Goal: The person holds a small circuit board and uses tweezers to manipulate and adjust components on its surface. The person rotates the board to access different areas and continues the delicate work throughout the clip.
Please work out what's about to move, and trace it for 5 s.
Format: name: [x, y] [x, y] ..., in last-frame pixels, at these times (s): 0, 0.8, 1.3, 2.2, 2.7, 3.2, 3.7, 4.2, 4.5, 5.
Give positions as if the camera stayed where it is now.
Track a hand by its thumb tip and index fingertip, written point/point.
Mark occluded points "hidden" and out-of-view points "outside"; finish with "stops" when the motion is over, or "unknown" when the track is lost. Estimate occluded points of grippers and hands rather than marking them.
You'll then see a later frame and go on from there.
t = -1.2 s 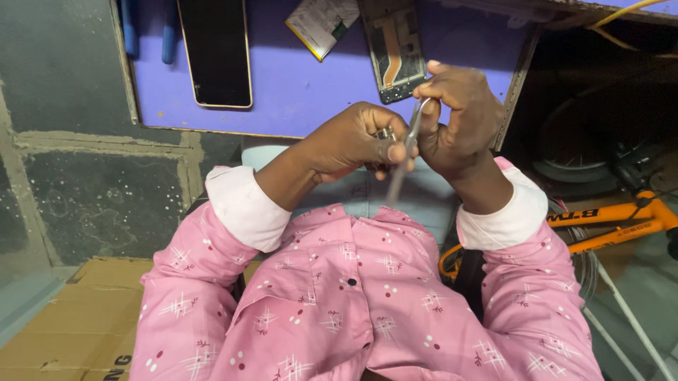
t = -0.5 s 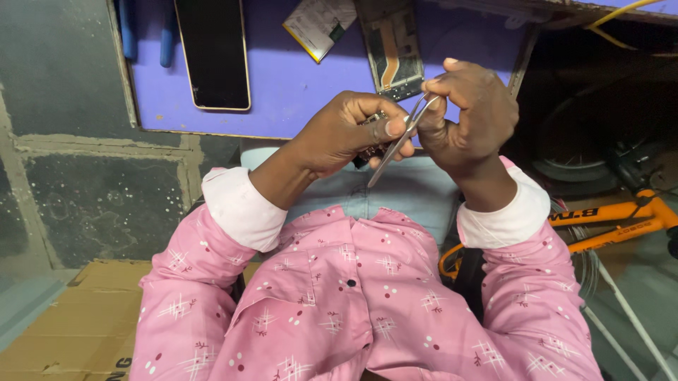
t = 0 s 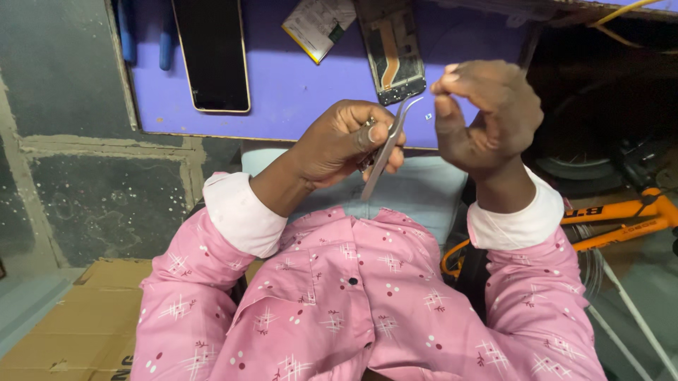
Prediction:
curved metal tweezers: [388, 146] [368, 66] [393, 174] [459, 108] [467, 58] [454, 66] [446, 78] [445, 68] [444, 66] [443, 62]
small circuit board: [368, 143] [349, 80] [374, 184] [366, 132] [356, 82] [357, 74] [366, 84] [368, 86] stops
left hand: [377, 126]/[393, 140] [348, 56]/[366, 44] [390, 181]/[393, 165] [339, 100]/[382, 88] [318, 48]/[369, 22] [340, 61]/[369, 11] [349, 77]/[380, 30] [354, 85]/[385, 38] stops
right hand: [435, 92]/[451, 81] [376, 126]/[390, 90] [398, 192]/[396, 191] [479, 128]/[472, 133] [519, 44]/[484, 44] [458, 82]/[452, 55] [431, 88]/[432, 67] [435, 75]/[432, 62] [439, 72]/[432, 61] [439, 63]/[430, 62]

